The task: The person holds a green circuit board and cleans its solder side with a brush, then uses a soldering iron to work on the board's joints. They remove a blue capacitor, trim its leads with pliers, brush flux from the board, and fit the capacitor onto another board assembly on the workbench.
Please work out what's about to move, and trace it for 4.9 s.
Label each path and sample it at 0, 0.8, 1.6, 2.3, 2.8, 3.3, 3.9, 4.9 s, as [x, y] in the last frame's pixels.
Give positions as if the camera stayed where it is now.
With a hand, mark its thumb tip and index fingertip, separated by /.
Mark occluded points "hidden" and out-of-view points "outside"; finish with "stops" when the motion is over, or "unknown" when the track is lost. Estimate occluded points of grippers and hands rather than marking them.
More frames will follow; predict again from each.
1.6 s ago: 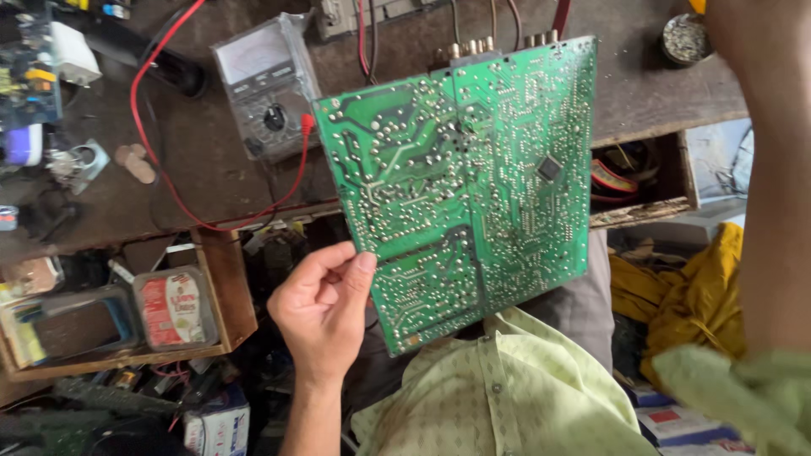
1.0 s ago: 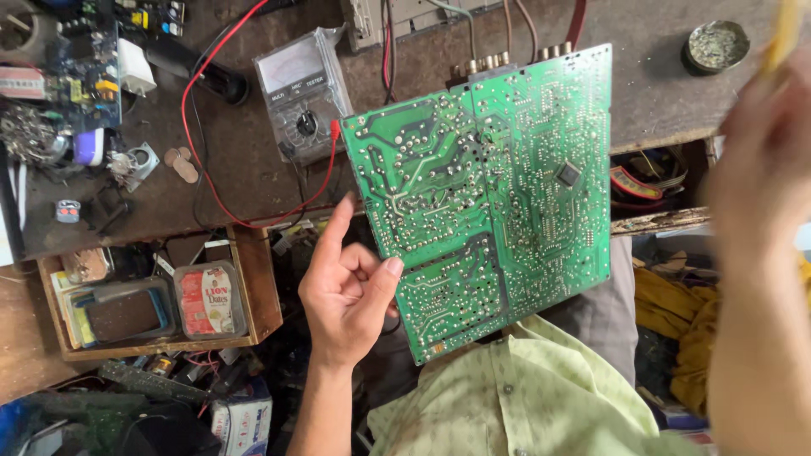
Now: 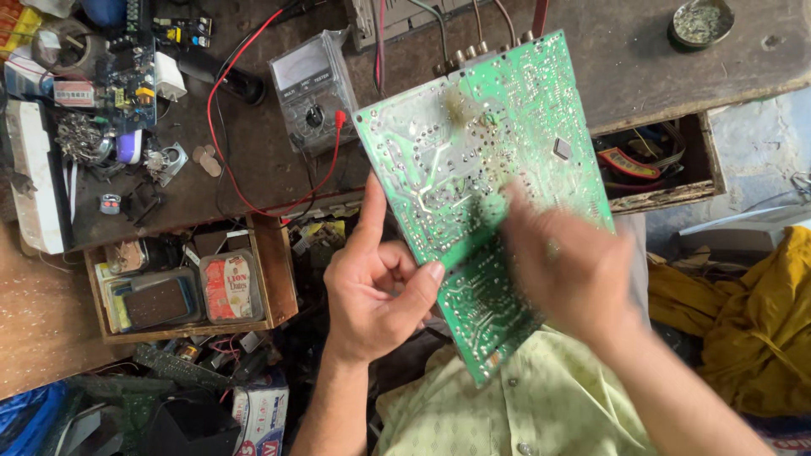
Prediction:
green circuit board: [484, 196] [471, 187] [469, 183] [462, 177] [471, 176] [470, 169] [478, 171] [481, 178]
yellow toothbrush: [488, 146] [583, 158] [567, 161] [491, 201] [437, 265] [559, 48] stops
left hand: [430, 267]/[374, 180] [416, 252]/[363, 161] [406, 237]/[355, 145] [380, 226]/[340, 159] [372, 222]/[351, 165] [369, 211]/[346, 171] [375, 195]/[359, 154] [385, 220]/[362, 172]
right hand: [514, 215]/[508, 193] [595, 219]/[597, 235] [574, 215]/[581, 231] [522, 277]/[512, 268] [509, 293]/[516, 307] [763, 34]/[748, 67] [558, 199]/[553, 193] [655, 277]/[635, 269]

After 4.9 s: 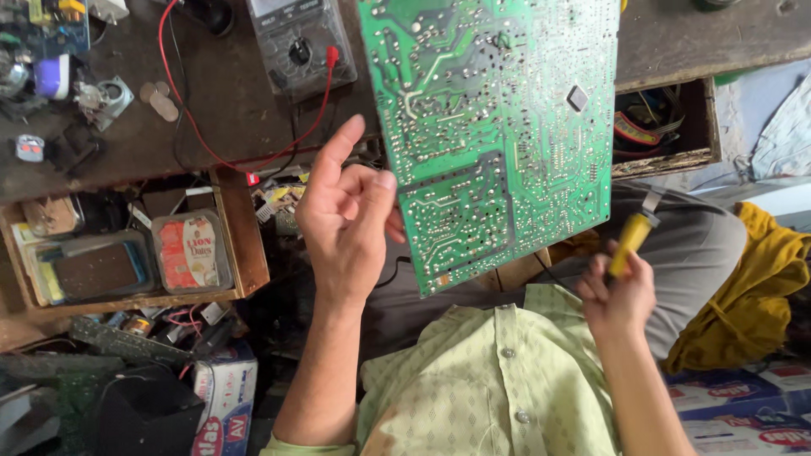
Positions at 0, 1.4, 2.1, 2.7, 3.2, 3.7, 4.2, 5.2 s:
green circuit board: [494, 133] [637, 138] [517, 112] [517, 114] [555, 132] [602, 150] [537, 121] [554, 111]
yellow-handled soldering iron: [637, 228] [704, 177] [664, 189] [661, 190] [694, 185] [709, 180] [732, 197] [726, 177]
left hand: [386, 176]/[359, 121] [641, 254]/[560, 150] [377, 134]/[407, 135] [379, 129]/[412, 142] [433, 157]/[418, 120] [522, 163]/[505, 101] [406, 122]/[414, 94] [411, 108]/[427, 96]
right hand: [630, 246]/[612, 239] [640, 197]/[644, 199] [593, 218]/[603, 219] [590, 219]/[602, 221] [623, 213]/[634, 218] [641, 207]/[647, 213] [628, 215]/[646, 225] [638, 206]/[654, 213]

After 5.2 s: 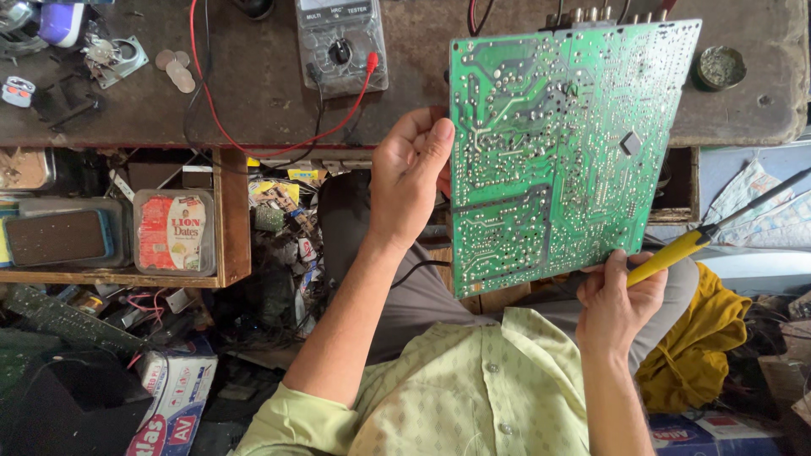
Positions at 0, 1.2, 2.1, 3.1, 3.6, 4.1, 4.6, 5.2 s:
green circuit board: [564, 152] [687, 178] [577, 142] [495, 138] [451, 183] [514, 177] [590, 184] [556, 176]
yellow-handled soldering iron: [699, 236] [739, 225] [703, 238] [658, 238] [579, 227] [612, 220] [755, 136] [791, 179]
left hand: [441, 125]/[454, 117] [684, 240]/[576, 114] [451, 99]/[458, 63] [370, 88]/[386, 103] [369, 120]/[354, 116] [443, 42]/[418, 72] [589, 51]/[549, 44] [503, 68]/[499, 52]
right hand: [620, 251]/[634, 259] [690, 249]/[675, 234] [625, 250]/[635, 260] [614, 263]/[608, 250] [545, 263]/[543, 252] [576, 259]/[577, 258] [770, 173]/[774, 160] [775, 232]/[775, 211]

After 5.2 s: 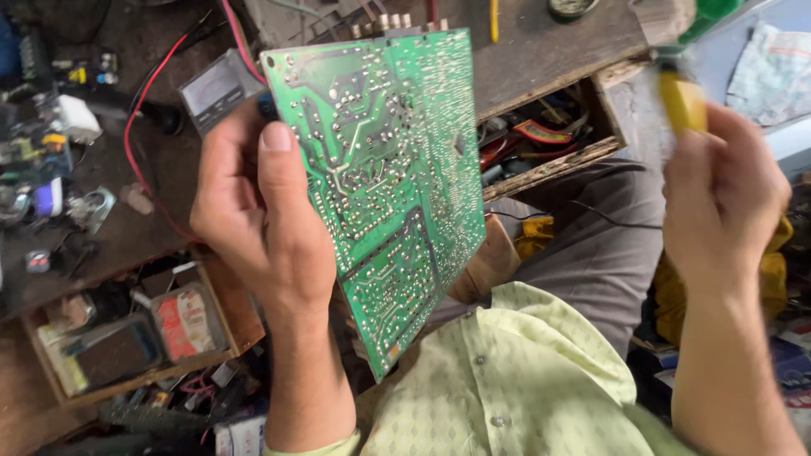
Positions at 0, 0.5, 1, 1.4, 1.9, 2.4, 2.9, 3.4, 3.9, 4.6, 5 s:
green circuit board: [387, 187] [401, 187] [404, 181] [398, 181] [401, 181] [411, 189] stops
yellow-handled soldering iron: [674, 76] [515, 189] [491, 212] [520, 208] [523, 186] [537, 194] [506, 190] [510, 189] [513, 185] stops
left hand: [272, 134]/[284, 114] [263, 124]/[299, 135] [260, 124]/[284, 123] [274, 137]/[286, 119] [299, 146]/[299, 106] [327, 162]/[321, 114] [315, 173]/[308, 122] [313, 172]/[310, 123] [315, 170]/[311, 120] [317, 141]/[321, 107] [314, 145]/[324, 115]
right hand: [679, 135]/[678, 112] [537, 224]/[553, 189] [520, 233]/[525, 210] [545, 230]/[555, 206] [548, 208]/[557, 187] [562, 216]/[572, 192] [544, 213]/[540, 188] [547, 210]/[545, 186] [551, 210]/[549, 180] stops

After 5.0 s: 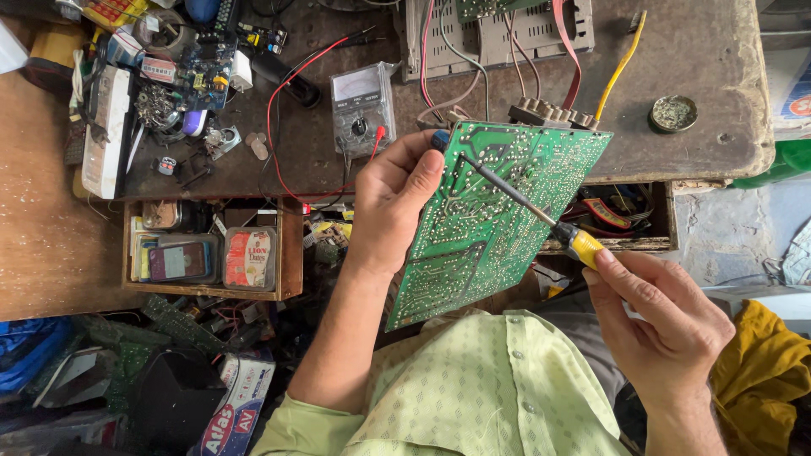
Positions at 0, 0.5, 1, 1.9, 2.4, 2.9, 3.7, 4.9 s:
green circuit board: [497, 215] [495, 217] [496, 218] [489, 213] [487, 217] [481, 215] [501, 215] [504, 222]
yellow toothbrush: [621, 66] [621, 66] [621, 66] [621, 66] [618, 52] [681, 39] stops
yellow-handled soldering iron: [574, 239] [574, 242] [586, 249] [696, 94] [668, 47] outside [569, 238] [583, 245]
left hand: [437, 159]/[449, 139] [438, 159]/[448, 141] [439, 161]/[447, 141] [426, 159]/[437, 147] [431, 170]/[439, 149] [423, 161]/[432, 142] [444, 150]/[446, 134] [455, 143]/[464, 138]
right hand: [596, 269]/[606, 246] [596, 271]/[607, 248] [613, 282]/[626, 256] [639, 144]/[653, 150] [621, 101]/[648, 97] [739, 64]/[771, 68] [586, 265]/[603, 238] [599, 273]/[619, 244]

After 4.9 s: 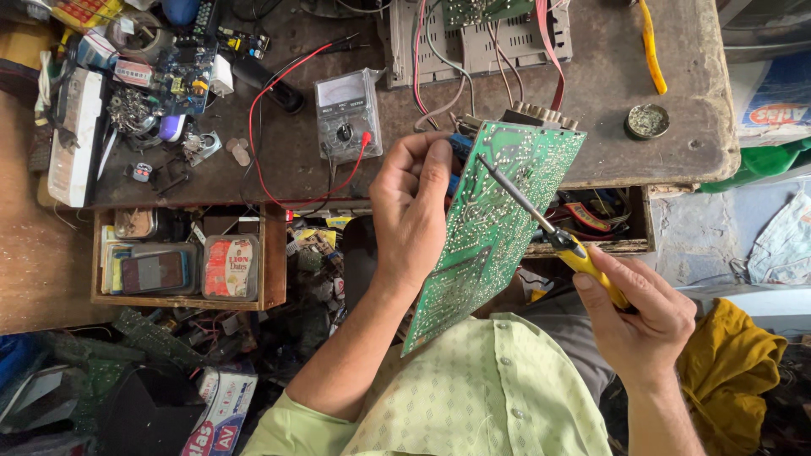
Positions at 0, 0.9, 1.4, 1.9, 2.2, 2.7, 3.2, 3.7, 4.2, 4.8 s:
green circuit board: [492, 225] [495, 226] [498, 226] [492, 223] [483, 219] [499, 220] [483, 205] [480, 209] [502, 219] [505, 226]
yellow-handled soldering iron: [568, 247] [567, 251] [567, 250] [630, 241] [649, 222] [686, 171] [590, 235] [528, 230] [575, 250] [575, 255]
left hand: [443, 148]/[452, 142] [447, 137]/[461, 130] [450, 137]/[464, 126] [441, 136]/[457, 131] [417, 152]/[419, 141] [445, 178]/[442, 158] [422, 143]/[421, 121] [415, 153]/[417, 125] [455, 147]/[469, 141] [463, 143]/[470, 131]
right hand: [583, 274]/[601, 246] [582, 280]/[600, 250] [581, 280]/[599, 250] [638, 263]/[658, 244] [661, 247]/[670, 228] [696, 188]/[709, 172] [608, 256]/[625, 234] [550, 261]/[560, 232] [592, 276]/[603, 249] [591, 283]/[607, 255]

